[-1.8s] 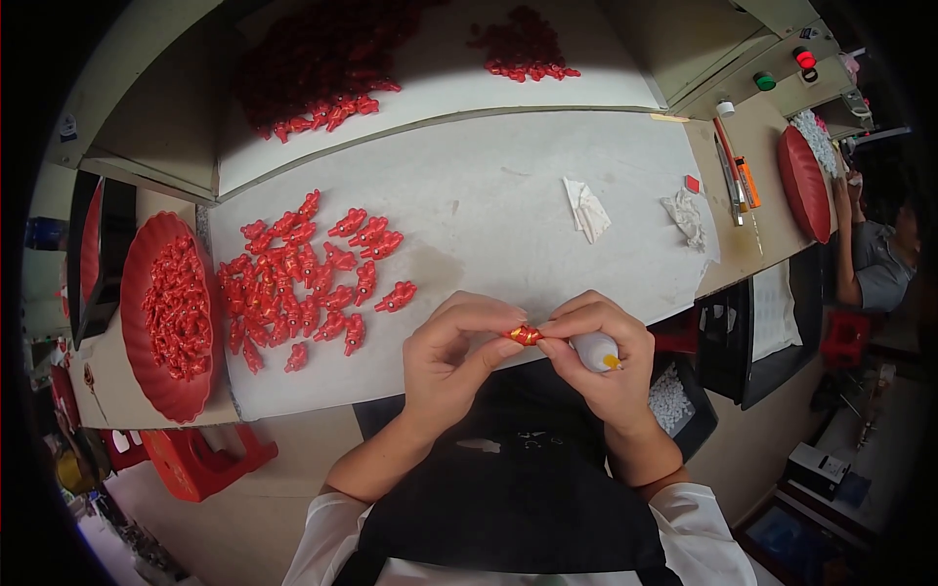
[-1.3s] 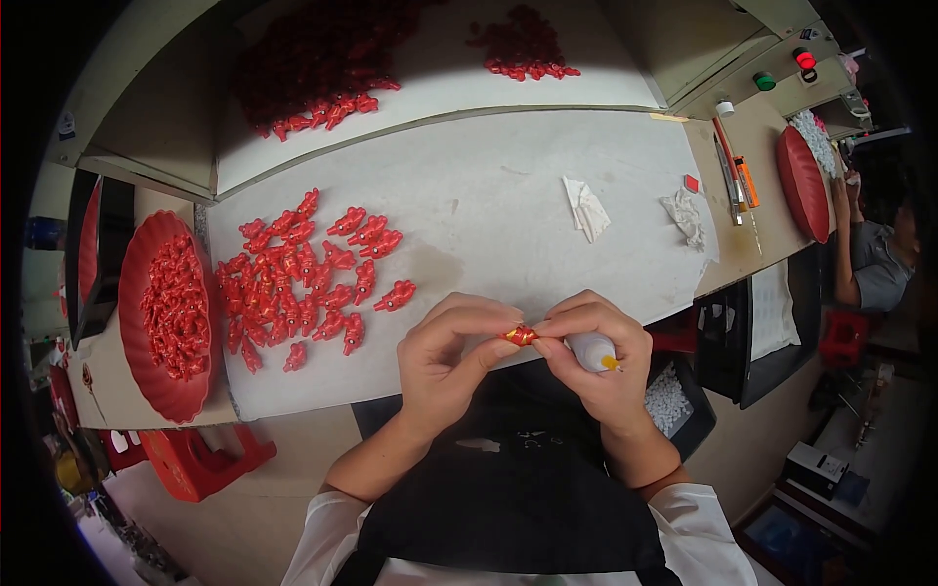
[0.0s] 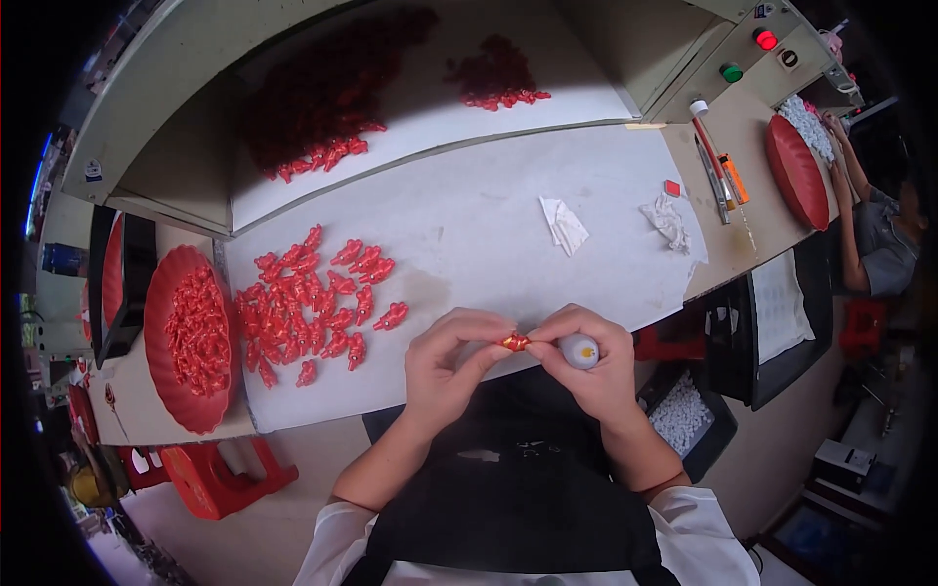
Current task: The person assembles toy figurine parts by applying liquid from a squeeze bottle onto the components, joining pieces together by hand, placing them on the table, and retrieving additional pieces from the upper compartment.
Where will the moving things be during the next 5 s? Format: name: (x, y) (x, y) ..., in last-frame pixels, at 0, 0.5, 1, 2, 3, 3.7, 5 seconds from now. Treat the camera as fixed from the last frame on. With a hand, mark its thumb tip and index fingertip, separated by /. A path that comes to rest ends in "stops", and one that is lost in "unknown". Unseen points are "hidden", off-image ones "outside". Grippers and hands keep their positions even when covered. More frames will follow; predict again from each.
squeeze bottle with yellow nozzle: (580, 350) (603, 352) (589, 359) (589, 367) hidden (578, 384) (584, 359)
left hand: (505, 351)/(504, 334) (487, 341)/(495, 331) (487, 352)/(503, 342) (510, 367)/(507, 351) (508, 365)/(507, 355) (501, 358)/(506, 340) (510, 352)/(511, 336)
right hand: (534, 349)/(536, 341) (553, 347)/(555, 323) (542, 357)/(538, 335) (539, 363)/(539, 352) unknown

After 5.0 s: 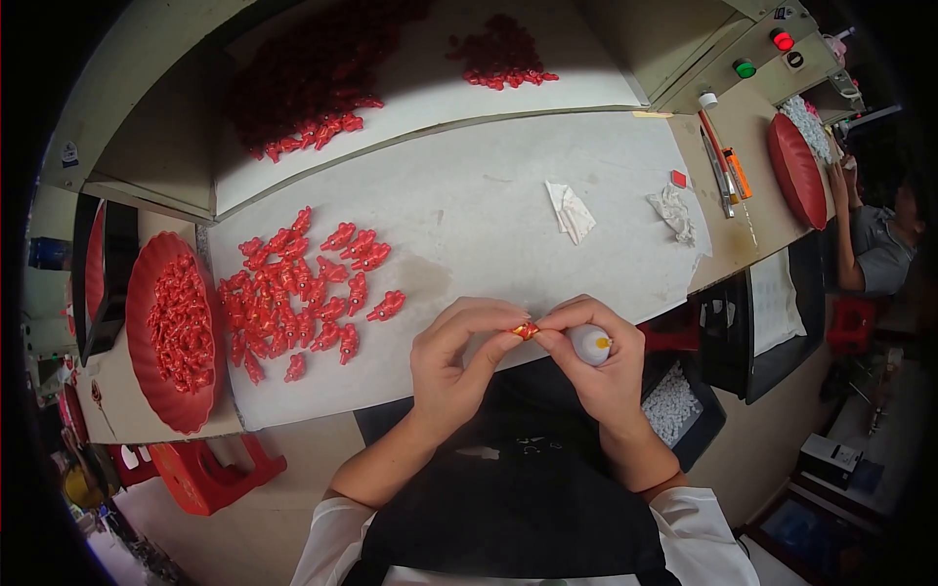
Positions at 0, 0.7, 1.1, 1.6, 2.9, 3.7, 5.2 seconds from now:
squeeze bottle with yellow nozzle: (592, 344) (583, 340) (595, 350) (597, 364) (607, 333) (588, 325) (569, 297)
left hand: (513, 336)/(515, 319) (507, 330)/(508, 316) (494, 326)/(502, 310) (500, 342)/(508, 326) (420, 289)/(427, 251) (358, 123)/(372, 105) (405, 346)/(410, 324)
right hand: (540, 334)/(543, 326) (534, 329)/(539, 322) (541, 336)/(542, 314) (540, 352)/(539, 330) (564, 326)/(567, 303) (553, 322)/(554, 291) (549, 307)/(548, 267)

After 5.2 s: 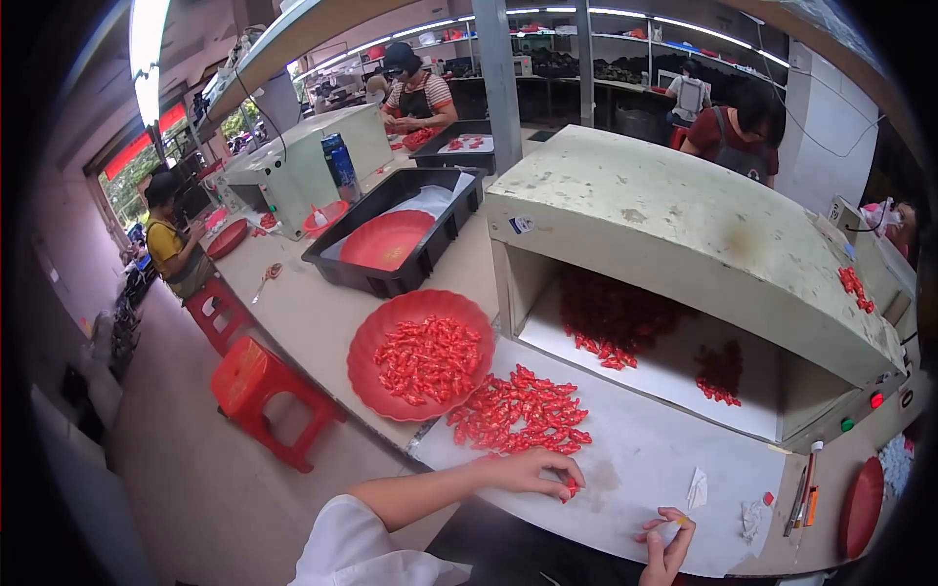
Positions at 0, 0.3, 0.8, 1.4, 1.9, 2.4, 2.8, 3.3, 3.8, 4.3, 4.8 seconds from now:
squeeze bottle with yellow nozzle: (668, 532) (673, 530) (663, 531) (663, 532) (664, 534) (664, 531) (649, 532) (649, 526) (651, 533) (657, 534) (667, 536)
red and gold toy figurine: (570, 488) (556, 484) (498, 430) (517, 410) (513, 394) (538, 388) (523, 384) (525, 436) (518, 414) (524, 414) (630, 507)
left hand: (567, 498)/(579, 490) (550, 492)/(561, 480) (502, 436)/(499, 422) (518, 415)/(517, 402) (514, 403)/(517, 390) (528, 398)/(533, 385) (521, 393)/(526, 380) (527, 441)/(526, 426) (522, 418)/(520, 406) (516, 419)/(514, 404) (623, 511)/(632, 502)

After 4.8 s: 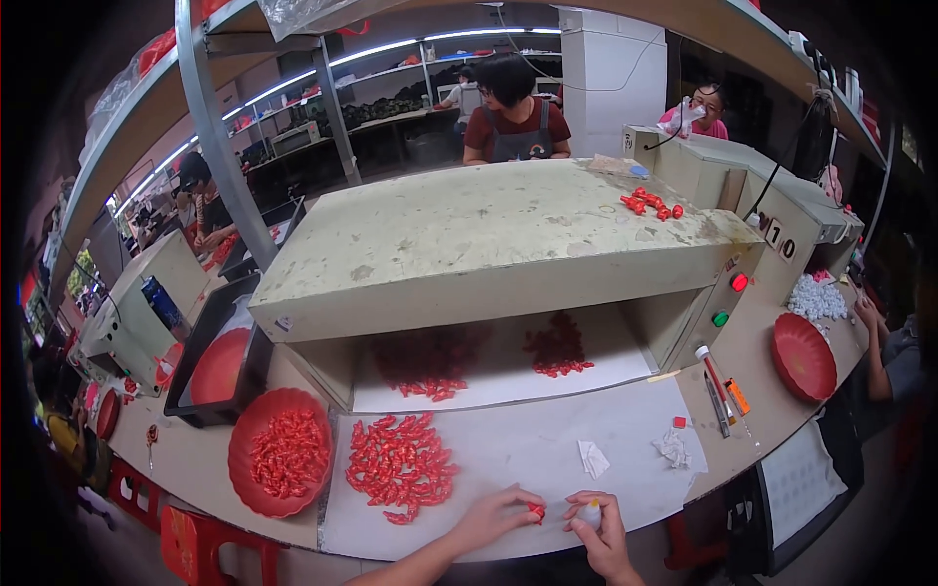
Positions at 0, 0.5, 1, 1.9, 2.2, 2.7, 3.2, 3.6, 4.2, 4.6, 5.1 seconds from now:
squeeze bottle with yellow nozzle: (588, 516) (599, 522) (606, 509) (607, 537) (591, 556) (584, 558) (585, 557) (587, 555) (590, 555) (603, 541) (562, 359)
red and gold toy figurine: (536, 510) (495, 491) (520, 502) (530, 528) (531, 530) (531, 530) (532, 530) (532, 531) (532, 530) (530, 528) (503, 525)
left hand: (531, 516)/(536, 505) (496, 495)/(500, 487) (505, 509)/(511, 491) (516, 530)/(526, 516) (517, 529)/(526, 518) (518, 530)/(530, 519) (519, 530)/(530, 519) (518, 530)/(529, 518) (517, 531)/(528, 519) (515, 529)/(527, 516) (491, 527)/(499, 513)
right hand: (573, 524)/(577, 505) (587, 528)/(593, 507) (595, 523)/(606, 490) (587, 556)/(623, 524) (561, 581)/(599, 545) (556, 581)/(591, 550) (557, 580)/(593, 550) (557, 578)/(593, 548) (560, 578)/(597, 544) (579, 560)/(619, 531) (553, 363)/(555, 357)

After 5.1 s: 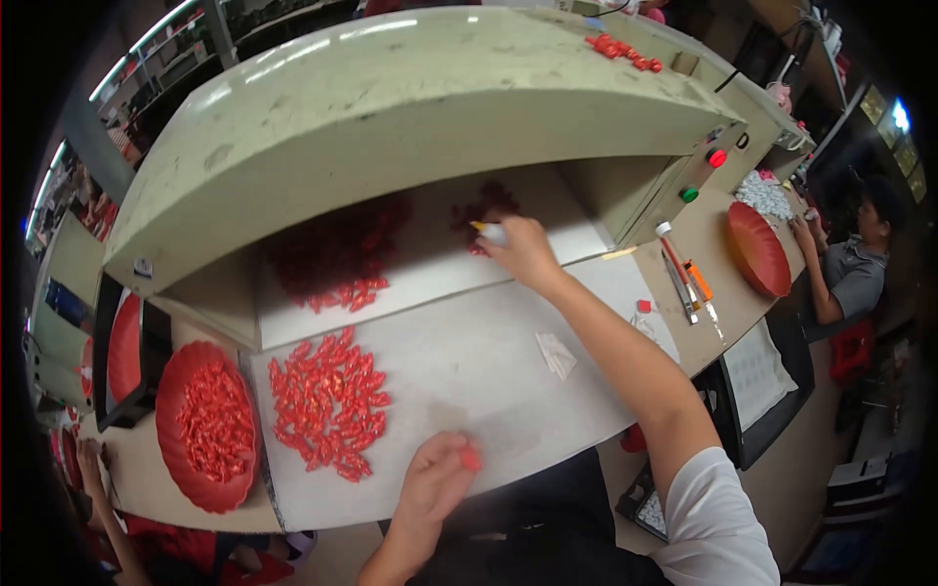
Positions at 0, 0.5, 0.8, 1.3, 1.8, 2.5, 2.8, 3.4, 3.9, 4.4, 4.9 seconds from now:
squeeze bottle with yellow nozzle: (494, 234) (447, 230) (551, 310) (584, 431) (577, 462) (569, 473) (573, 470) (574, 472) (563, 463) (552, 458) (557, 452)
red and gold toy figurine: (469, 459) (455, 466) (473, 451) (508, 457) (504, 460) (506, 459) (507, 457) (511, 458) (504, 447) (496, 439) (501, 433)
small red figurine limb: hidden hidden (502, 316) (528, 439) (519, 453) (517, 455) (517, 453) (522, 458) (517, 448) hidden hidden
left hand: (455, 464)/(460, 445) (437, 468)/(442, 451) (452, 457)/(459, 435) (488, 457)/(496, 439) (485, 460)/(496, 442) (490, 460)/(498, 441) (492, 461)/(495, 444) (498, 463)/(503, 445) (498, 451)/(497, 434) (488, 441)/(488, 426) (492, 436)/(492, 424)
right hand: (484, 241)/(486, 234) (455, 238)/(449, 225) (510, 328)/(506, 320) (536, 440)/(538, 429) (521, 459)/(526, 451) (521, 461)/(525, 452) (527, 456)/(525, 448) (532, 461)/(525, 453) (529, 454)/(524, 445) (519, 450)/(517, 440) (525, 443)/(522, 433)

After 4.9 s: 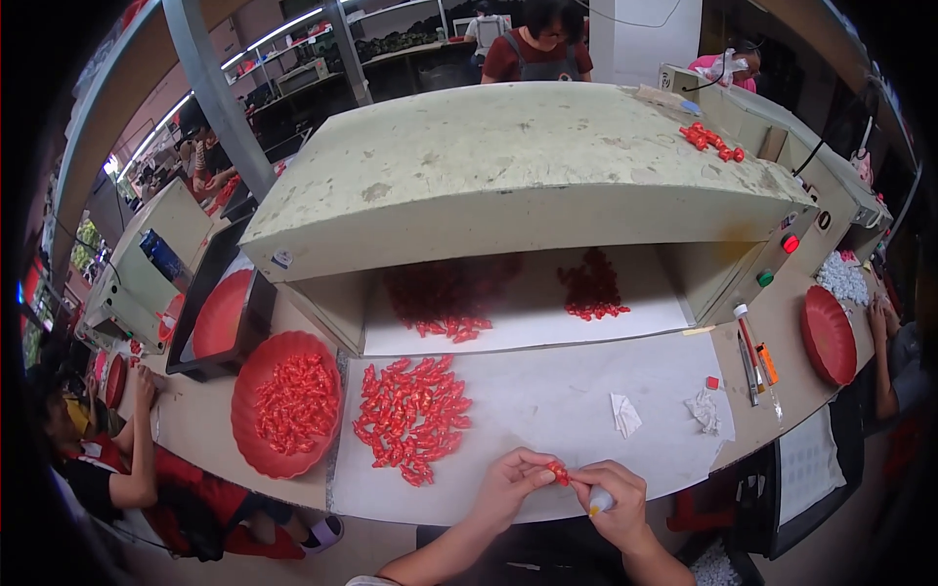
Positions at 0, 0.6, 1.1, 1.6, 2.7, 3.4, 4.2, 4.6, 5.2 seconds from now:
squeeze bottle with yellow nozzle: (601, 498) (615, 486) (604, 499) (600, 511) (605, 514) (592, 527) (611, 515) (615, 505) (615, 506)
red and gold toy figurine: (557, 472) (568, 464) (555, 477) (556, 483) (557, 491) (559, 485) (564, 492) stops
left hand: (549, 474)/(551, 463) (561, 464)/(562, 455) (547, 478)/(549, 468) (548, 484)/(547, 472) (548, 498)/(543, 487) (546, 495)/(545, 483) (556, 498)/(558, 480) (547, 486)/(559, 484) (556, 497)/(557, 484)
right hand: (575, 485)/(576, 475) (587, 475)/(585, 464) (575, 486)/(572, 476) (573, 494)/(573, 481) (575, 497)/(575, 488) stops

